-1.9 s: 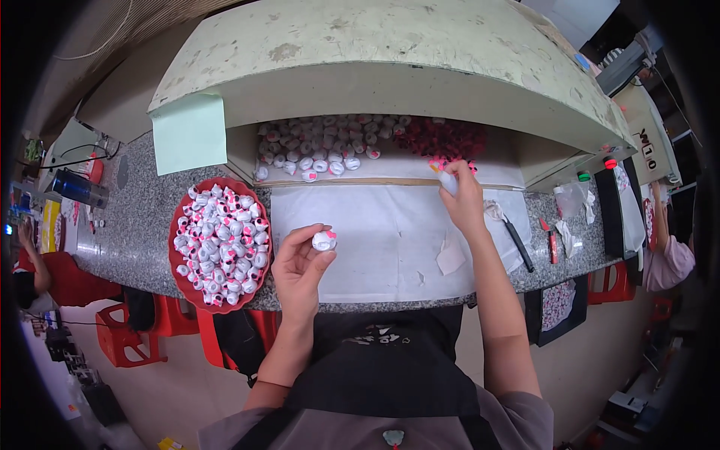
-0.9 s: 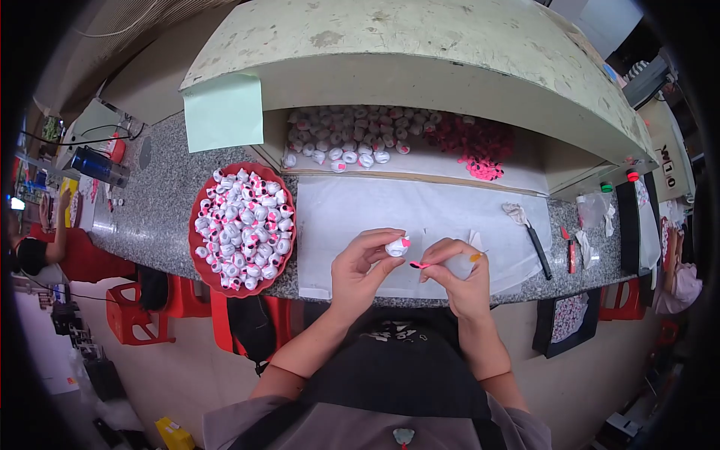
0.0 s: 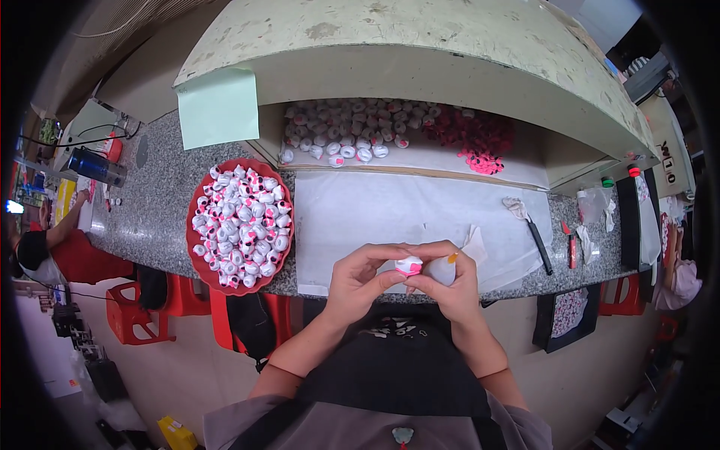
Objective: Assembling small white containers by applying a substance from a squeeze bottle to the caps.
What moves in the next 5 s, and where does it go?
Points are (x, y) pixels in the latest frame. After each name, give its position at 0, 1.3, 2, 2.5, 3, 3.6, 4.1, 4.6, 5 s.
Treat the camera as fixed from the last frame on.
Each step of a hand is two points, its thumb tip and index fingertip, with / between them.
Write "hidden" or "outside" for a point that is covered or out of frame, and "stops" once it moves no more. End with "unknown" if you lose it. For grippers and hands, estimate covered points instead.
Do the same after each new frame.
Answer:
translucent squeeze bottle with orange nozzle: (441, 270) (458, 250) (511, 273) (463, 319) (465, 320) (465, 323) (455, 322) (485, 236) (464, 169)
small white container with pink mark: (402, 142) hidden (404, 241) (404, 257) (404, 259) (407, 260) (409, 262) (354, 222) (357, 222)
left hand: (399, 278)/(402, 256) (392, 154)/(403, 145) (409, 256)/(406, 228) (407, 276)/(400, 241) (408, 277)/(402, 244) (411, 278)/(405, 246) (411, 281)/(411, 252) (363, 241)/(351, 213) unknown
right hand: (407, 283)/(414, 257) (444, 261)/(455, 231) (504, 283)/(521, 263) (431, 339)/(477, 319) (435, 333)/(477, 319) (431, 337)/(476, 320) (426, 338)/(466, 320) (472, 242)/(492, 227) (472, 175)/(469, 156)

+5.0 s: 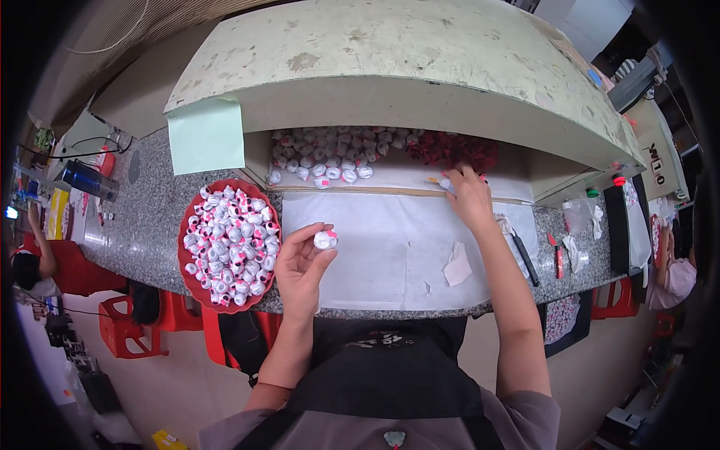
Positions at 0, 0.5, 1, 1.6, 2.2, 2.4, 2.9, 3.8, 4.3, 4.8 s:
translucent squeeze bottle with orange nozzle: (448, 186) (458, 229) (436, 285) (428, 290) (427, 293) (429, 283) (428, 262) (473, 280) (471, 322) (435, 342)
small white container with pink mark: (341, 244) (345, 243) (385, 270) (392, 286) (391, 293) (395, 282) hidden hidden hidden hidden
small pink and black cap: hidden (437, 213) (391, 287) (397, 291) (397, 297) (401, 285) hidden hidden hidden hidden
small white container with pink mark: hidden hidden hidden hidden hidden hidden hidden (405, 174) (384, 271) (383, 278)
right hand: (456, 192)/(453, 173) (438, 225)/(443, 216) (398, 291)/(403, 285) (395, 300)/(405, 270) (392, 305)/(400, 286) (393, 294)/(399, 276) (416, 274)/(424, 245) (467, 290)/(469, 267) (456, 333)/(489, 310) (406, 355)/(445, 341)

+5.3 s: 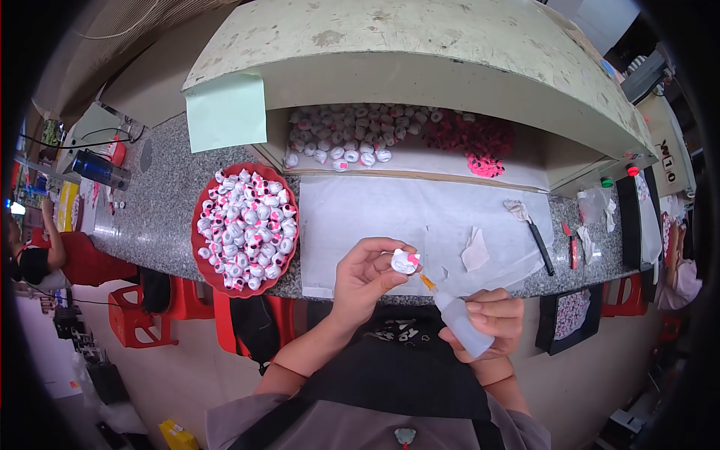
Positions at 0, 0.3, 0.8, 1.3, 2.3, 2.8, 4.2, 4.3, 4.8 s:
translucent squeeze bottle with orange nozzle: (462, 323) (459, 325) (456, 325) (487, 226) (477, 196) (469, 262) (456, 270) (459, 270) (444, 255)
small white container with pink mark: (405, 261) (406, 261) (410, 265) (358, 224) (385, 228) (412, 244) (420, 270) (424, 271) hidden
small pink and black cap: hidden hidden hidden hidden (443, 191) (422, 260) (425, 276) (429, 275) hidden
left hand: (403, 279)/(398, 246) (405, 279)/(400, 246) (409, 281)/(405, 255) (367, 242)/(351, 217) (386, 244)/(376, 219) (408, 259)/(407, 238) (414, 281)/(416, 266) (415, 281)/(417, 266) (255, 227)/(243, 214)
right hand: (433, 335)/(472, 322) (431, 338)/(469, 325) (427, 340)/(465, 321) (477, 233)/(492, 217) (449, 199)/(454, 191) (431, 268)/(435, 261) (421, 283)/(425, 265) (421, 282)/(427, 265) (416, 265)/(417, 226)

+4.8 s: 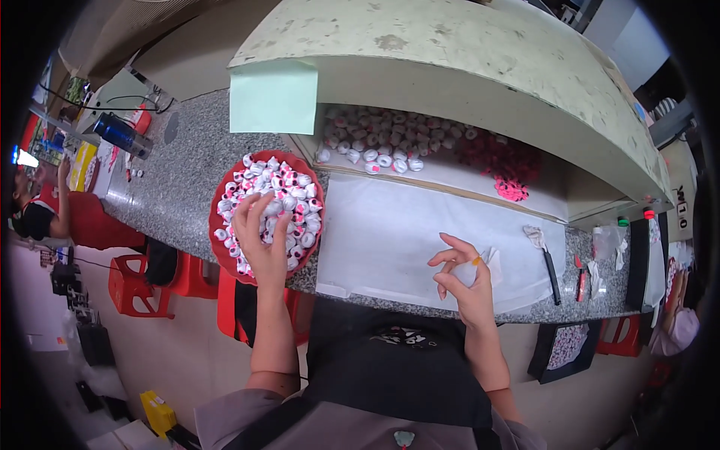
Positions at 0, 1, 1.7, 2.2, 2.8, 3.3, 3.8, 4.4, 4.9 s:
translucent squeeze bottle with orange nozzle: (466, 272) (534, 305) (479, 341) (484, 341) (480, 339) (496, 324) (486, 167) (488, 177) (485, 195)
small white container with pink mark: (415, 164) (447, 241) (441, 274) (442, 275) (445, 278) (430, 258) (381, 213) (410, 229) (399, 229)
left hand: (282, 216)/(272, 201) (441, 256)/(438, 230) (438, 292)/(433, 260) (438, 294)/(434, 261) (442, 296)/(443, 269) (428, 278)/(426, 249) (382, 232)/(370, 202) (410, 247)/(404, 219) (402, 247)/(395, 218)
right hand: (438, 278)/(444, 240) (527, 311)/(545, 295) (449, 359)/(493, 343) (454, 361)/(499, 343) (450, 361)/(495, 341) (469, 335)/(513, 322) (477, 171)/(487, 161) (476, 179)/(485, 172) (462, 201)/(463, 188)

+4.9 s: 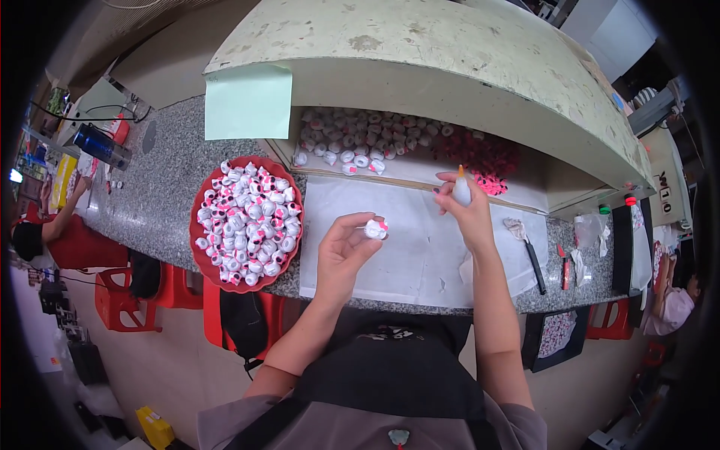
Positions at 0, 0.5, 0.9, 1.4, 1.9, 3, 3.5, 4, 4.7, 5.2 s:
translucent squeeze bottle with orange nozzle: (461, 190) (459, 254) (466, 260) (409, 255) (393, 261) (408, 260) (401, 255) (387, 261) (431, 264) (448, 273)
small white container with pink mark: (376, 228) (406, 254) (406, 252) (365, 249) (355, 254) (376, 265) (373, 256) (356, 267) (398, 268) (419, 278)
small pink and black cap: (436, 190) (432, 250) (433, 258) (368, 258) (363, 257) (383, 268) (369, 262) (364, 270) (405, 271) (425, 281)
left hand: (380, 246)/(371, 217) (407, 270)/(402, 241) (407, 268)/(403, 241) (360, 262)/(360, 244) (349, 271)/(351, 245) (363, 282)/(373, 261) (292, 247)/(291, 224) (349, 283)/(356, 259) (384, 282)/(396, 265) (409, 292)/(422, 276)
right hand: (438, 197)/(439, 184) (429, 261)/(431, 248) (438, 264)/(445, 258) (376, 262)/(381, 257) (366, 269)/(374, 239) (381, 271)/(389, 252) (376, 269)/(380, 249) (363, 276)/(366, 256) (404, 273)/(413, 254) (422, 283)/(432, 264)

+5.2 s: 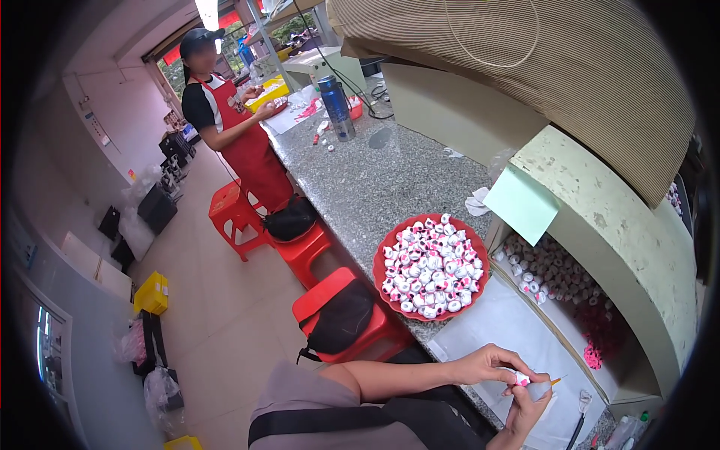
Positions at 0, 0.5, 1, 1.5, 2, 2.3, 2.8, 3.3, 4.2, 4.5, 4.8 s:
translucent squeeze bottle with orange nozzle: (538, 389) (533, 387) (534, 385) (511, 372) (547, 397) (549, 418) (566, 413) (530, 430) stops
small white container with pink mark: (522, 379) (521, 369) (522, 369) (492, 356) hidden hidden hidden hidden hidden hidden hidden
small pink and black cap: (524, 384) (522, 373) (523, 373) (493, 361) hidden hidden hidden hidden hidden hidden hidden
small white container with pink mark: hidden hidden hidden hidden hidden hidden (541, 345) (520, 370) (524, 376) stops
left hand: (514, 382)/(529, 377) (510, 371)/(526, 361) (513, 373)/(526, 361) (484, 361)/(494, 354) (560, 305)/(567, 297) (569, 287)/(577, 279) (533, 352)/(539, 340) (510, 381)/(525, 358) (514, 387)/(528, 365) stops
right hand: (518, 385)/(532, 378) (516, 379)/(526, 365) (516, 378)/(526, 363) (493, 370)/(500, 353) (538, 399)/(548, 390) (541, 420)/(552, 412) (558, 418)/(570, 411) (506, 435)/(542, 433) (495, 432)/(537, 434) (493, 433)/(537, 435) (499, 431)/(536, 433)

